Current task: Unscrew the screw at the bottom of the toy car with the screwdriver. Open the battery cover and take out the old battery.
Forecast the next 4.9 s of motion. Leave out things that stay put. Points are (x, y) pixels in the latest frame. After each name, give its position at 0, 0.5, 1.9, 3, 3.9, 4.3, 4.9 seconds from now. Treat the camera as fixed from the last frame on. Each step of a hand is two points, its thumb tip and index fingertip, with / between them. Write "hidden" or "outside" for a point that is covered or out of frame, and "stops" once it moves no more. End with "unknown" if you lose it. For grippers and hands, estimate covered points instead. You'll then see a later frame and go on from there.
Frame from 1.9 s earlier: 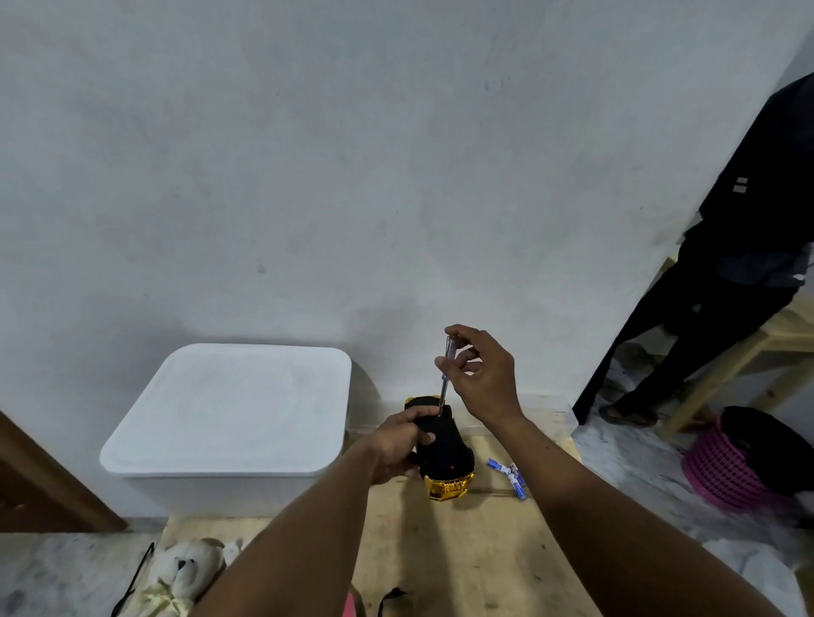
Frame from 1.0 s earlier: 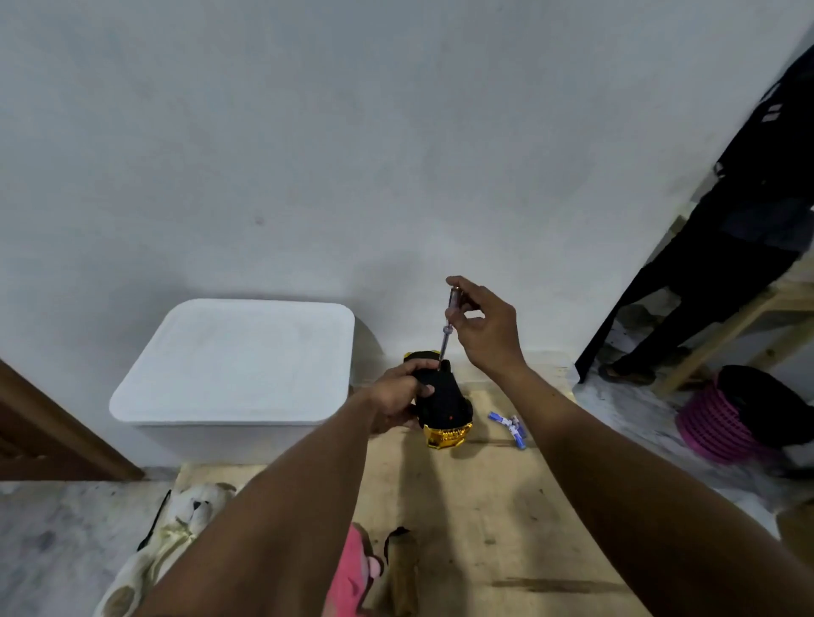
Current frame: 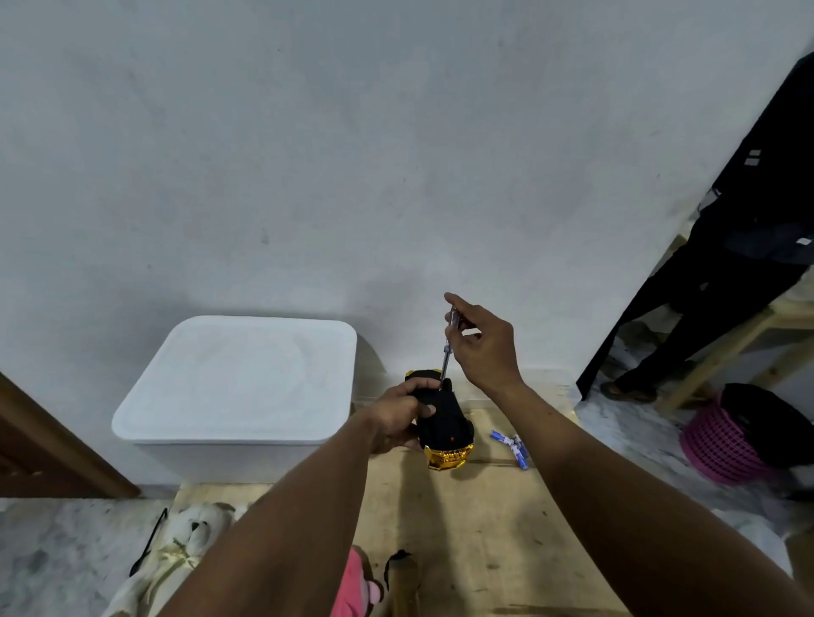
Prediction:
black and gold toy car: (441, 421) (439, 419) (436, 419) (438, 416) (426, 445) (428, 466) (430, 459)
clear-handled screwdriver: (449, 346) (447, 343) (450, 346) (450, 342) (484, 417) (479, 522) (476, 517)
black battery cover: (443, 415) (440, 413) (438, 413) (439, 410) (427, 440) (429, 459) (429, 451)
left hand: (429, 415)/(444, 389) (427, 413)/(440, 387) (421, 415)/(438, 390) (424, 410)/(439, 385) (415, 437)/(432, 412) (417, 461)/(433, 433) (407, 459)/(428, 416)
right hand: (452, 327)/(446, 299) (441, 328)/(444, 298) (455, 328)/(456, 307) (449, 327)/(458, 302) (478, 404)/(487, 382) (463, 504)/(472, 481) (426, 438)/(416, 422)

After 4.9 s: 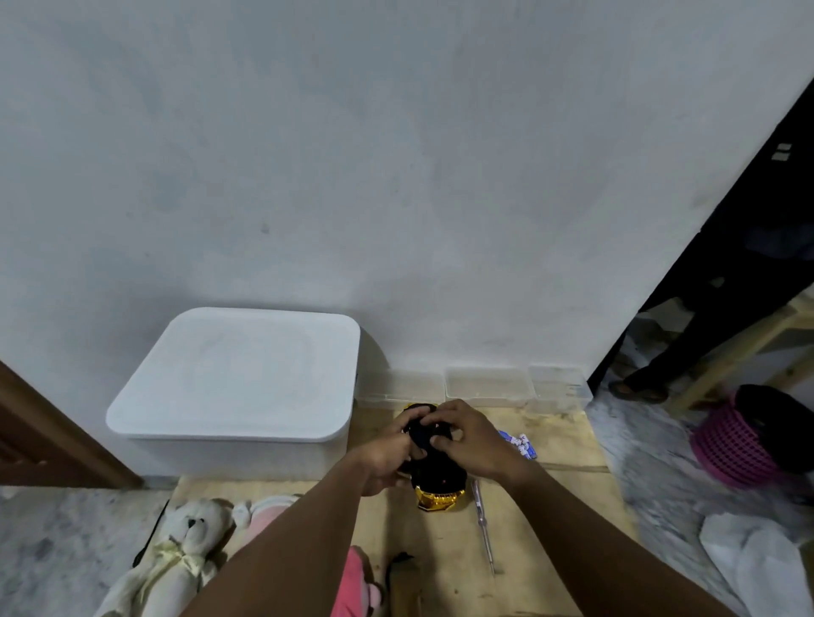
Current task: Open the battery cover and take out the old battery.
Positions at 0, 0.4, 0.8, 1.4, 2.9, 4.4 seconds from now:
black and gold toy car: (435, 459) (433, 455) (429, 450) (426, 437) (438, 431) (434, 420)
black battery cover: (434, 452) (433, 445) (428, 440) (487, 417) (501, 518) (501, 518)
blue and white battery: hidden hidden hidden (425, 420) (444, 417) (434, 403)
blue and white battery: hidden hidden hidden (425, 430) (440, 426) (435, 413)
blue and white battery: hidden hidden hidden (426, 439) (436, 435) (434, 421)
left hand: (411, 459)/(433, 414) (408, 424)/(437, 411) (408, 416)/(431, 407) (405, 413)/(427, 397) (415, 432)/(434, 405) (436, 441)/(432, 387)
right hand: (431, 438)/(420, 420) (427, 430)/(427, 418) (435, 429)/(427, 417) (500, 414)/(493, 406) (454, 411)/(457, 383) (440, 419)/(449, 420)

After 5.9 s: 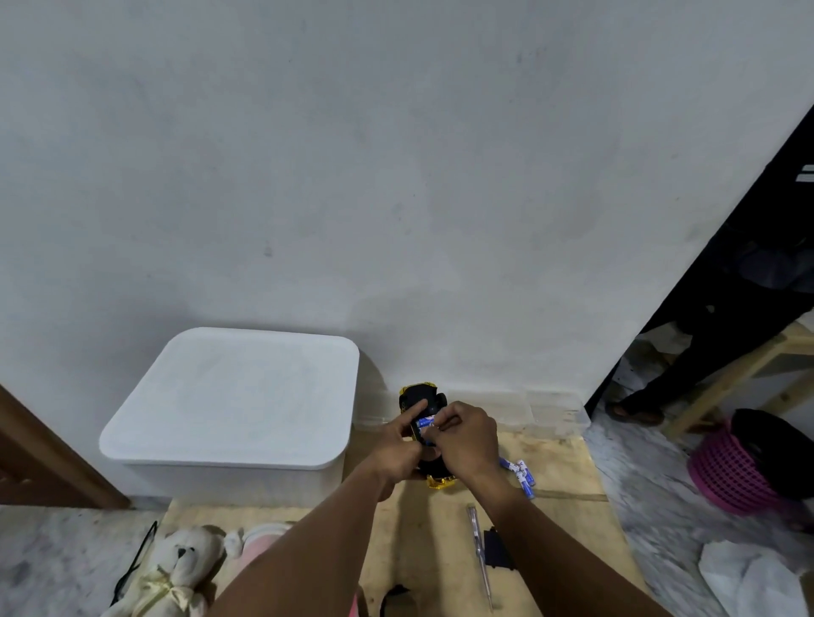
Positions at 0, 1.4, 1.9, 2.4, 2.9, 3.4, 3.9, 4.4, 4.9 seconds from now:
black and gold toy car: (429, 436) (433, 464) (432, 449) (435, 449) (431, 450) (428, 443) (431, 443) (433, 449) (432, 453)
blue and white battery: (427, 421) hidden (430, 429) (430, 431) (429, 431) (427, 425) (435, 422) (430, 433) (462, 430)
blue and white battery: hidden (443, 444) hidden hidden hidden hidden hidden hidden (472, 429)
left hand: (435, 456)/(430, 403) (414, 466)/(441, 436) (412, 458)/(428, 412) (424, 462)/(428, 407) (419, 465)/(426, 406) (415, 460)/(425, 398) (424, 457)/(430, 398) (422, 462)/(430, 404) (415, 462)/(426, 409)
right hand: (427, 429)/(435, 425) (431, 453)/(429, 444) (453, 405)/(444, 413) (439, 435)/(441, 430) (440, 434)/(441, 422) (436, 424)/(438, 418) (435, 422)/(445, 411) (427, 445)/(429, 428) (450, 399)/(445, 406)

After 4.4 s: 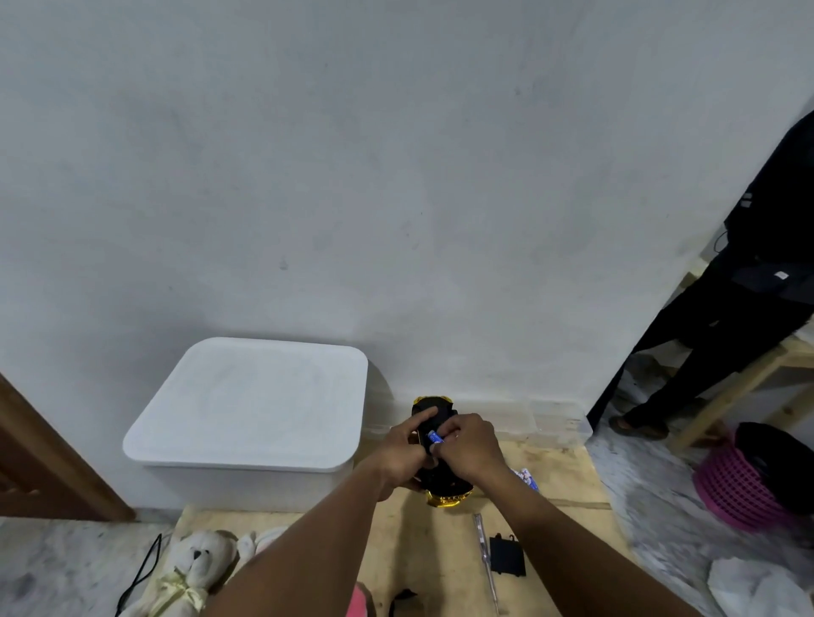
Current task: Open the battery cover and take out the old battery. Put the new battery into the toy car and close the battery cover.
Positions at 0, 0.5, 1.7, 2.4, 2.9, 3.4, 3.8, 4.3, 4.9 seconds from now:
black and gold toy car: (440, 452) (439, 456) (446, 488) (442, 516) (433, 518) (433, 519) (424, 495) stops
blue and white battery: (436, 438) (467, 434) hidden hidden hidden hidden hidden hidden hidden
left hand: (429, 465)/(436, 410) (422, 466)/(432, 415) (432, 496)/(445, 447) (431, 524)/(440, 474) (417, 532)/(431, 477) (417, 535)/(427, 478) (437, 461)/(445, 444) (544, 428)/(548, 396) (540, 436)/(552, 399)
right hand: (434, 450)/(436, 433) (456, 404)/(451, 411) (444, 429)/(455, 439) (464, 482)/(468, 491) (461, 489)/(462, 497) (471, 506)/(462, 509) (497, 476)/(508, 484) (559, 438)/(568, 407) (559, 436)/(558, 406)

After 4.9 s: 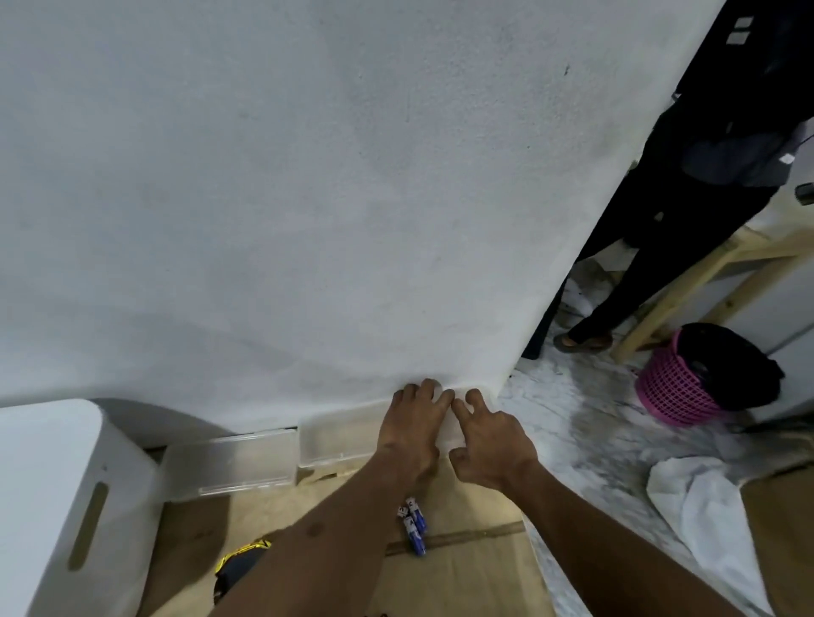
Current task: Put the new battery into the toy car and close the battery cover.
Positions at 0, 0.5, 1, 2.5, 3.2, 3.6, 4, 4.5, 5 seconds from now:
black and gold toy car: (239, 567) (239, 567) (239, 567) (239, 567) outside (267, 610) (259, 574) (246, 563) (251, 560)
blue and white battery: (413, 536) (413, 536) (413, 536) (413, 536) (413, 536) (420, 531) (427, 526) hidden hidden
blue and white battery: (416, 515) (416, 515) (416, 515) (416, 515) (425, 521) (431, 524) (438, 528) hidden hidden
small clear plastic box: (453, 420) (466, 418) (465, 403) (456, 425) stops
left hand: (431, 446)/(447, 389) (445, 411)/(445, 383) (430, 392)/(445, 379) (378, 474)/(384, 442) (244, 579)/(238, 572) (253, 564)/(253, 548) (233, 527)/(244, 521) (224, 515)/(246, 512) (220, 547)/(243, 502)
right hand: (452, 448)/(454, 398) (477, 416)/(485, 396) (438, 426)/(441, 417) (433, 487)/(423, 464) (422, 500)/(421, 502) (401, 543)/(410, 529) (424, 517)/(409, 518) (385, 526)/(385, 512) (390, 520)/(395, 505)

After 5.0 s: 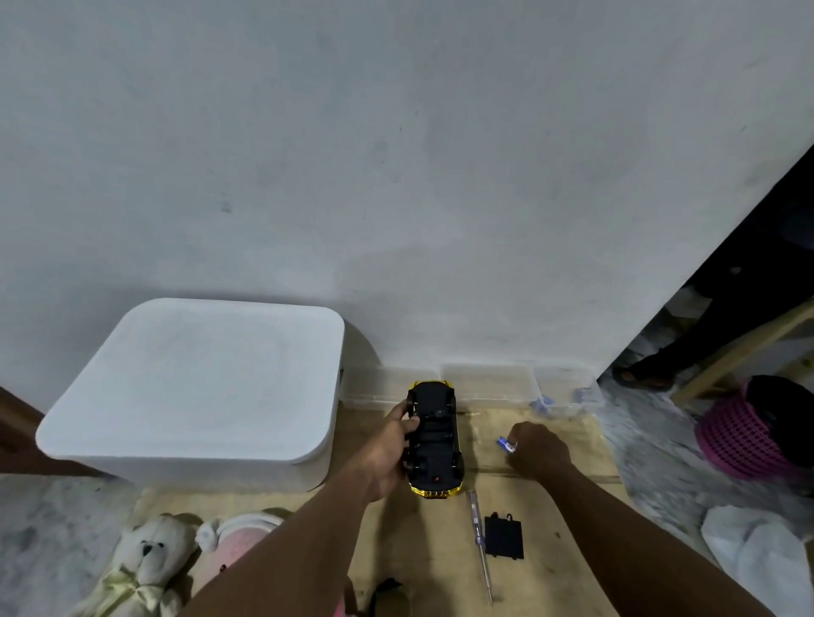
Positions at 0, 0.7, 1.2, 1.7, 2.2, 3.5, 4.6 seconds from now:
blue and white battery: (506, 444) (435, 419) (434, 412) (429, 411) (430, 415) hidden (419, 414)
blue and white battery: hidden hidden hidden hidden (459, 389) hidden (420, 425)
blue and white battery: hidden hidden hidden hidden (478, 392) (452, 398) (431, 387)
left hand: (414, 425)/(424, 401) (415, 426)/(420, 394) (413, 419)/(416, 386) (412, 418)/(408, 377) (410, 413)/(431, 393) (419, 443)/(438, 391) (402, 421)/(414, 389)
right hand: (511, 452)/(514, 443) (444, 429)/(440, 417) (439, 419)/(455, 418) (443, 408)/(464, 405) (450, 374)/(445, 375) (426, 427)/(430, 413) (432, 400)/(423, 383)

